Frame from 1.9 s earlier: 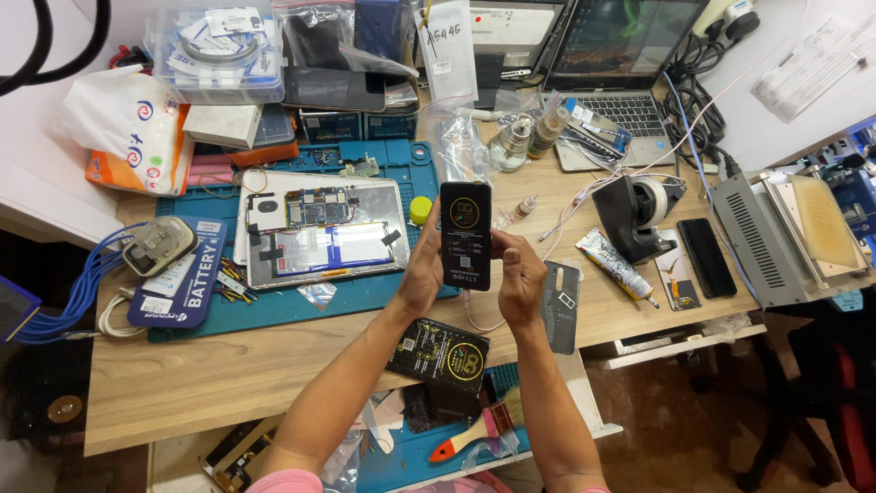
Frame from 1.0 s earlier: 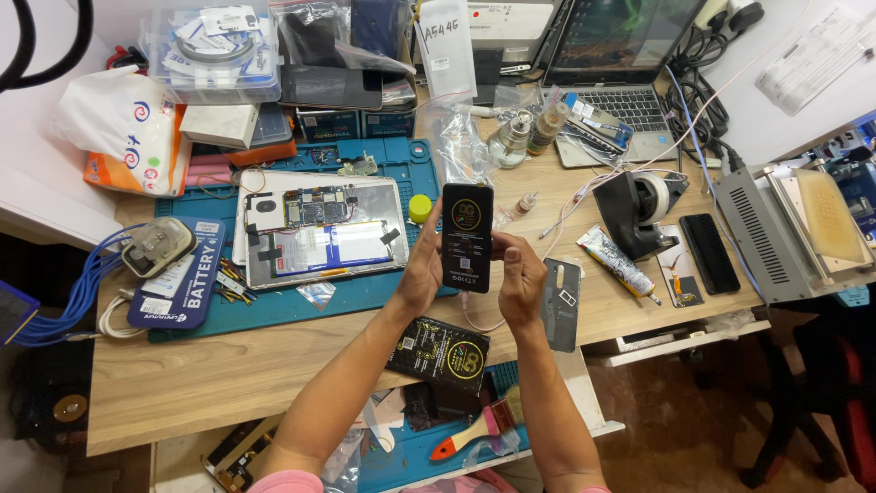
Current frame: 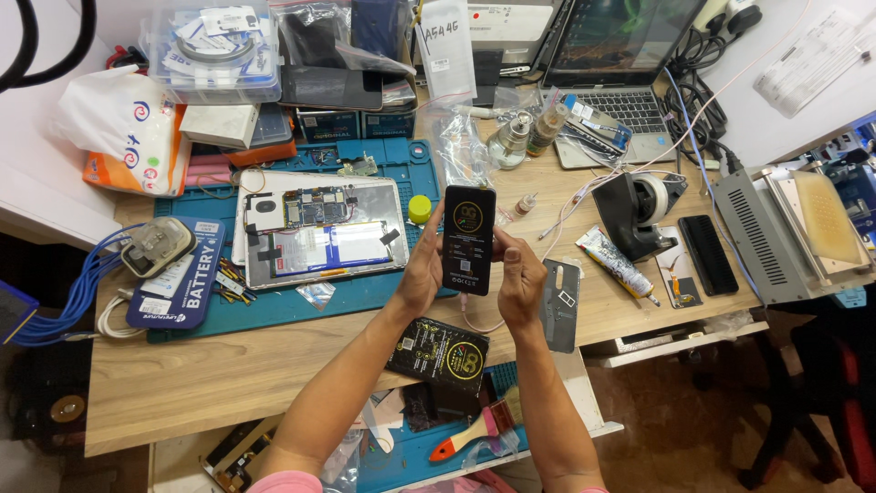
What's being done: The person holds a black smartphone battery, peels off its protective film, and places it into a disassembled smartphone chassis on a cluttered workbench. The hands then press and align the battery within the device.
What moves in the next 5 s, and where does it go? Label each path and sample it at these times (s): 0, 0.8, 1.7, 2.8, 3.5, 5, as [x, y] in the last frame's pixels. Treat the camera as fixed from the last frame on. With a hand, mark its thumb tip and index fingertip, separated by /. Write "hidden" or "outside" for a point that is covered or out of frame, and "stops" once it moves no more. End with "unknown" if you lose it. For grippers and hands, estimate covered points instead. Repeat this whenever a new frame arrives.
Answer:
black smartphone with open back: [468, 240] [451, 227] [402, 216] [405, 216] [393, 212] [401, 210]
printed protective screen film: [468, 240] [451, 227] [403, 216] [406, 216] hidden [402, 210]
pale pink charging cable: [482, 330] [482, 330] [508, 285] [506, 280] [507, 280] [516, 273]
left hand: [430, 232]/[442, 201] [436, 231]/[418, 196] [437, 219]/[378, 200] [436, 220]/[379, 195] [399, 210]/[395, 206] [432, 217]/[374, 194]
right hand: [515, 246]/[494, 229] [489, 260]/[488, 238] [435, 273]/[441, 271] [438, 275]/[443, 281] [437, 270]/[437, 268] [437, 268]/[444, 252]

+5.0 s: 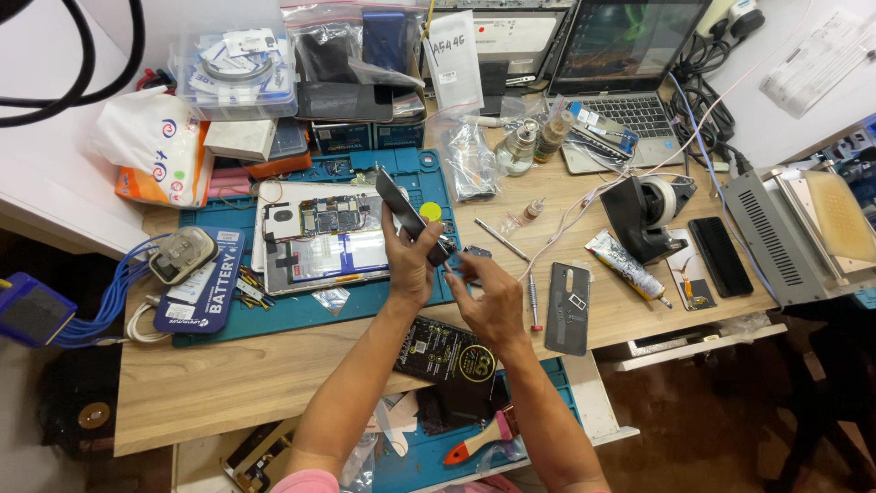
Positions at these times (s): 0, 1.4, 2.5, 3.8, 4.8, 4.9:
black smartphone with open back: [412, 218] [453, 220] [440, 218] [446, 225] [459, 232] [457, 231]
printed protective screen film: [413, 218] [453, 220] [440, 218] [446, 225] [459, 231] [457, 230]
pale pink charging cable: [524, 275] [487, 318] [529, 281] [483, 325] stops
left hand: [442, 223]/[386, 203] [410, 229]/[414, 196] [394, 219]/[400, 196] [414, 219]/[470, 225] [430, 220]/[486, 235] [430, 220]/[484, 234]
right hand: [448, 272]/[454, 256] [487, 267]/[485, 246] [468, 269]/[473, 271] [466, 270]/[469, 257] [482, 176]/[487, 174] [478, 178]/[484, 179]

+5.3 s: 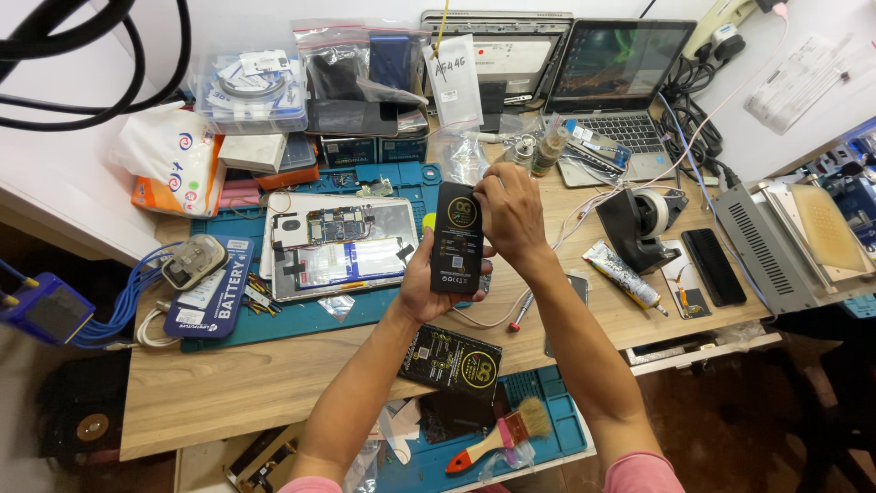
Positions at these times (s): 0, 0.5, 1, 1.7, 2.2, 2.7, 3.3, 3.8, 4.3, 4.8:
black smartphone with open back: [457, 238] [452, 235] [447, 226] [443, 232] [442, 230] [441, 230] [443, 231] [450, 235] [453, 237] [461, 244]
printed protective screen film: [457, 238] [452, 238] [448, 254] [448, 286] [450, 298] [451, 301] [459, 279] [452, 233] [453, 237] [461, 244]
left hand: [430, 226]/[483, 244] [423, 222]/[474, 236] [417, 222]/[468, 231] [414, 222]/[469, 229] [411, 220]/[468, 226] [411, 220]/[472, 230] [413, 224]/[469, 232] [421, 226]/[471, 234] [425, 227]/[479, 237] [435, 230]/[480, 250]
right hand: [477, 191]/[483, 193] [469, 210]/[473, 213] [460, 276]/[469, 278] [466, 320]/[471, 324] [477, 336]/[474, 340] [474, 346]/[476, 346] [488, 303]/[490, 304] [466, 236]/[485, 193] [436, 313]/[456, 269] [461, 238]/[473, 198]

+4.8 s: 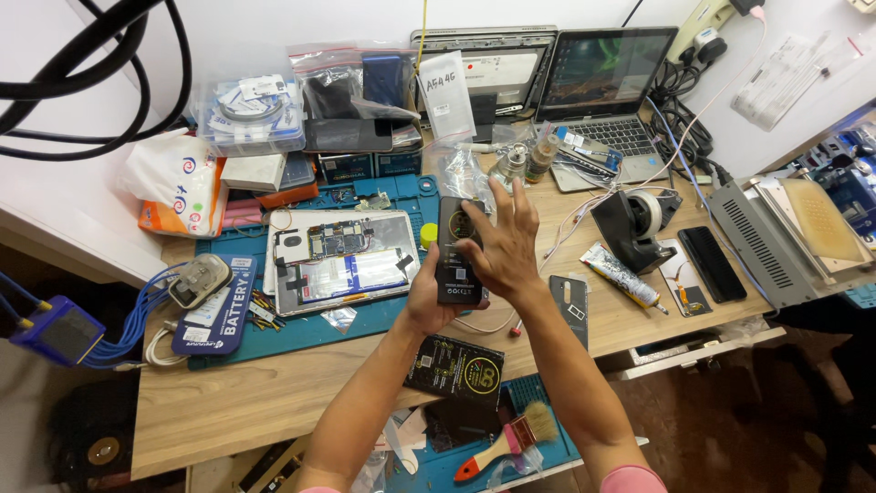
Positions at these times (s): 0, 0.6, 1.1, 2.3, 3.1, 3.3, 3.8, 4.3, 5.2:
black smartphone with open back: [457, 252] [455, 248] [455, 246] [458, 248] [489, 253] [503, 250] [479, 264] [493, 293] [499, 304]
left hand: [431, 240]/[476, 256] [429, 240]/[482, 252] [425, 238]/[483, 246] [430, 239]/[484, 249] [450, 261]/[468, 239] [481, 267]/[461, 241] [471, 264]/[467, 252] [492, 293]/[493, 275] [496, 305]/[504, 288]
right hand: [456, 245]/[467, 207] [497, 322]/[507, 295] [485, 353]/[483, 340] [487, 324]/[486, 308] [504, 284]/[507, 264] [527, 279]/[522, 266] [497, 294]/[496, 281] [523, 282]/[523, 260] [510, 287]/[518, 249]

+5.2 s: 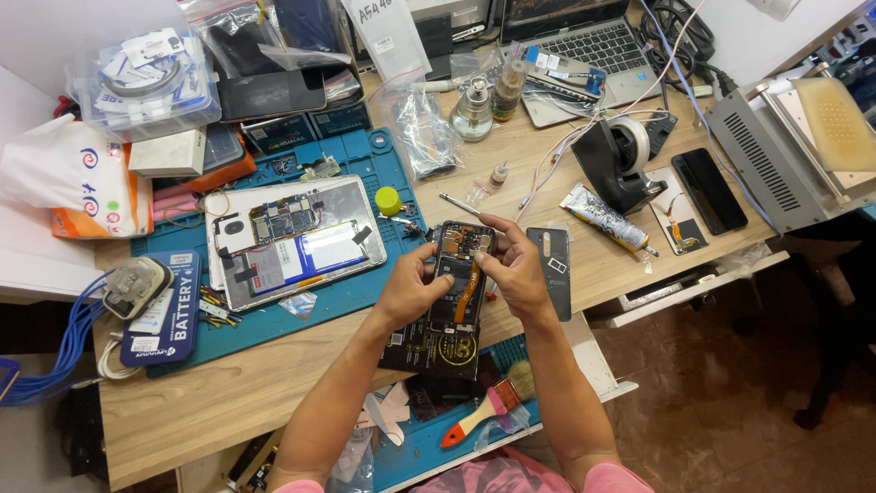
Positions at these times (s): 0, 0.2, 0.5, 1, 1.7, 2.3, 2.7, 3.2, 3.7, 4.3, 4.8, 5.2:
black smartphone with open back: [460, 277] [461, 277] [463, 281] [456, 282] [448, 284] [447, 285] [448, 285] [447, 285] [436, 259] [428, 243] [411, 235] [390, 280]
left hand: [456, 279]/[464, 258] [456, 280]/[464, 259] [459, 282]/[466, 262] [458, 268]/[463, 258] [455, 269]/[458, 261] [456, 272]/[460, 262] [455, 273]/[460, 262] [454, 272]/[459, 262] [430, 244]/[432, 234] [416, 228]/[414, 224] [413, 230]/[401, 213] [396, 277]/[378, 260]
right hand: [471, 256]/[477, 210] [475, 255]/[480, 217] [473, 260]/[478, 222] [466, 265]/[472, 225] [462, 267]/[466, 218] [457, 270]/[461, 217] [459, 269]/[462, 215] [457, 271]/[459, 214] [479, 244]/[493, 204] [468, 278]/[465, 248] [532, 257]/[537, 234] [454, 276]/[447, 235]

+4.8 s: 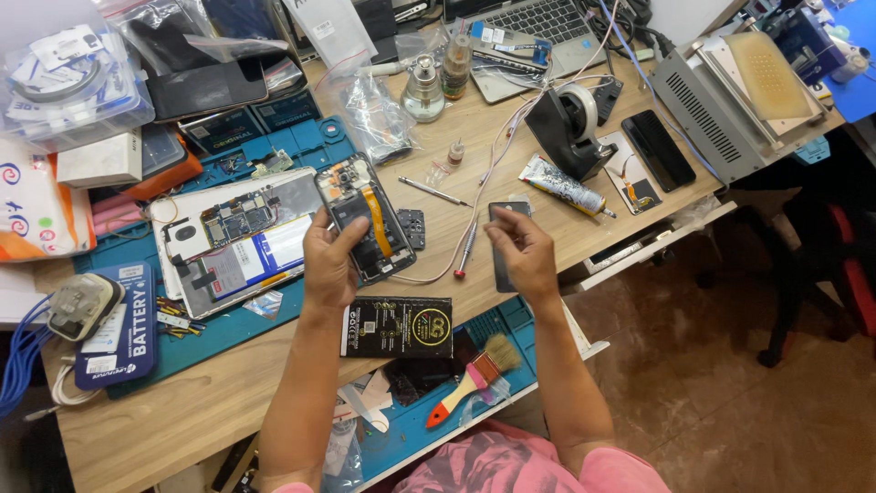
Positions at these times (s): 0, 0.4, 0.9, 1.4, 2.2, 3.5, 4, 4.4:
black smartphone with open back: [365, 219] [348, 266] [363, 299] [377, 307] [380, 307] [383, 308] [391, 311] [392, 318]
black plastic motherboard cover: [411, 229] [406, 232] [405, 238] [375, 279] [374, 281] [375, 278] [382, 281] [381, 288]
left hand: [367, 214]/[353, 197] [354, 262]/[334, 247] [372, 298]/[354, 268] [382, 305]/[373, 273] [351, 284]/[372, 278] [353, 287]/[376, 286] [362, 287]/[379, 291] [355, 279]/[378, 288]
right hand: [490, 230]/[493, 207] [418, 259]/[406, 218] [419, 229]/[405, 214] [378, 264]/[367, 241] [372, 256]/[366, 245] [401, 258]/[393, 242] [396, 265]/[387, 243] [397, 272]/[387, 250]

